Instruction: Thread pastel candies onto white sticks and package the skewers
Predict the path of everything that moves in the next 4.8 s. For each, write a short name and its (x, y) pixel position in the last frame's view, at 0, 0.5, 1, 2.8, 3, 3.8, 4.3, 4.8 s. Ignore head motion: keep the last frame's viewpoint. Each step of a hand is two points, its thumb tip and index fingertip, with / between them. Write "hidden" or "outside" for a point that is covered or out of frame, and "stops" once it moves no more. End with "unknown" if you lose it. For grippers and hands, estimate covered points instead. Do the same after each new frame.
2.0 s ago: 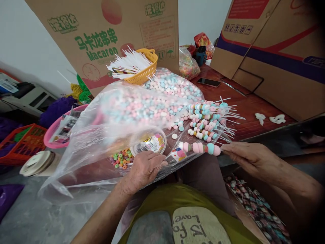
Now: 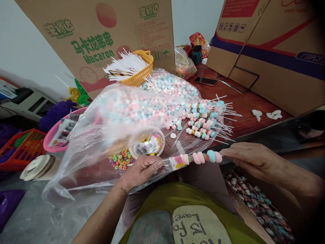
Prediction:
pastel candy skewer: (201, 158) (201, 163) (207, 144) (187, 160) (188, 165) (178, 161) (174, 158) (172, 168)
clear printed candy wrapper: (174, 163) (171, 166) (172, 159) (175, 161) (182, 168) (174, 163) (171, 160) (168, 169)
left hand: (162, 163)/(161, 174) (163, 163)/(162, 169) (160, 164)/(162, 172) (177, 164)/(173, 161) (195, 181)/(186, 172) (176, 175)/(172, 172) (175, 165)/(167, 162) (176, 187)/(170, 176)
right hand: (232, 157)/(217, 155) (234, 159)/(219, 158) (241, 152)/(228, 147) unknown

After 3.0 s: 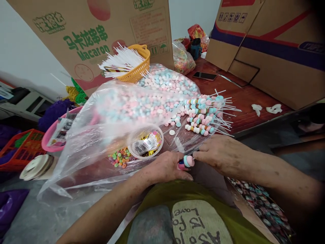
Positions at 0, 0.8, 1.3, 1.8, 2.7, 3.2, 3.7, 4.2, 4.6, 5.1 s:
pastel candy skewer: (186, 161) (176, 158) (172, 155) (170, 165) (173, 160) (161, 182) (156, 179) (153, 175) (149, 186) (134, 169)
clear printed candy wrapper: (181, 164) (172, 160) (169, 157) (167, 166) (173, 161) (160, 183) (155, 181) (153, 176) (148, 187) (136, 186)
left hand: (193, 177)/(184, 168) (174, 171)/(171, 169) (173, 161)/(165, 159) (175, 183)/(168, 172) (177, 175)/(175, 155) (175, 158)/(173, 171) (163, 162)/(168, 170) (163, 160)/(166, 169) (164, 173)/(162, 182) (135, 170)/(139, 171)
right hand: (202, 157)/(199, 164) (204, 148)/(209, 157) (197, 147)/(202, 155) (198, 157)/(203, 165) (190, 155)/(190, 160) (177, 150)/(174, 148) (164, 158)/(166, 165) (164, 148)/(166, 153) (168, 168)/(162, 167) (142, 149)/(146, 154)

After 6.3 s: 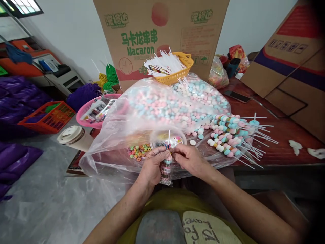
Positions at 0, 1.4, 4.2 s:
pastel candy skewer: (167, 168) (178, 185) hidden
clear printed candy wrapper: (167, 171) (177, 188) hidden
gold twist tie: (172, 152) (182, 168) hidden
left hand: (170, 152)/(167, 151) (184, 168)/(186, 163) (174, 139)/(174, 136)
right hand: (174, 154)/(171, 154) (183, 168)/(183, 174) (232, 176)/(226, 174)

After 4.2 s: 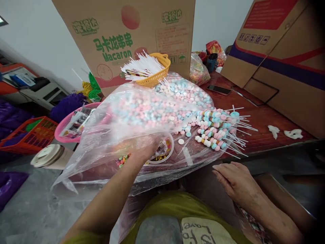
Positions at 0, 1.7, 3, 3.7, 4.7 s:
pastel candy skewer with white tip: (210, 144) (211, 142) (208, 167) (191, 174) (177, 191)
clear printed candy wrapper: hidden (179, 160) hidden (190, 175) (176, 193)
left hand: (161, 142)/(161, 139) (165, 165)/(171, 164) unknown
right hand: (217, 172)/(212, 170) (229, 152)/(223, 150) (240, 168)/(226, 164) (207, 173)/(197, 172) (193, 159)/(199, 168)

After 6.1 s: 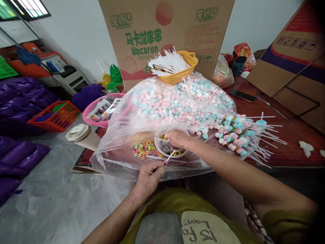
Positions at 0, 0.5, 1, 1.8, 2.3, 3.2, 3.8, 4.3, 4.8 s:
pastel candy skewer with white tip: (161, 167) (155, 177) (174, 172) (159, 166) (170, 173) (174, 182) (173, 181) (170, 181) (173, 175)
clear printed candy wrapper: (160, 168) (155, 179) (173, 173) (159, 168) (170, 174) (174, 184) (172, 182) (169, 182) (173, 176)
gold twist tie: hidden hidden (181, 147) (171, 149) (172, 153) (175, 164) (176, 169) (182, 171) (184, 158)
left hand: (166, 167)/(166, 171) (162, 160)/(163, 166) (182, 152)/(179, 158) (165, 150)/(164, 156) (177, 154)/(176, 158) (175, 162)/(174, 171) (181, 161)/(181, 166) (188, 171)/(186, 179) (183, 158)/(184, 161)
right hand: (166, 141)/(168, 143) (176, 136)/(177, 138) (189, 152)/(185, 156) (169, 142)/(167, 143) (178, 156)/(169, 158) (180, 165)/(178, 148) (184, 170)/(179, 172) (186, 170)/(187, 174) (192, 158)/(188, 161)

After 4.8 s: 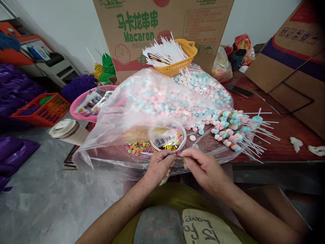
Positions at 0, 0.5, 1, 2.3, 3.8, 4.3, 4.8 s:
pastel candy skewer with white tip: (167, 174) (169, 174) (169, 172) (182, 176) (197, 153) (179, 134) (288, 184)
clear printed candy wrapper: (166, 175) (169, 175) (169, 174) (181, 178) (197, 153) (178, 132) (289, 182)
gold twist tie: (178, 155) (176, 157) (176, 159) (189, 155) hidden hidden hidden
left hand: (177, 156)/(179, 158) (176, 159)/(178, 162) (177, 160)/(177, 168) (193, 149)/(188, 156) (198, 147)/(204, 165) (196, 146)/(196, 156) (187, 148)/(183, 154)
right hand: (187, 157)/(183, 159) (174, 162)/(179, 169) (177, 162)/(176, 163) (196, 158)/(195, 163) (202, 155)/(199, 162) (199, 159)/(199, 173) (256, 173)/(262, 170)

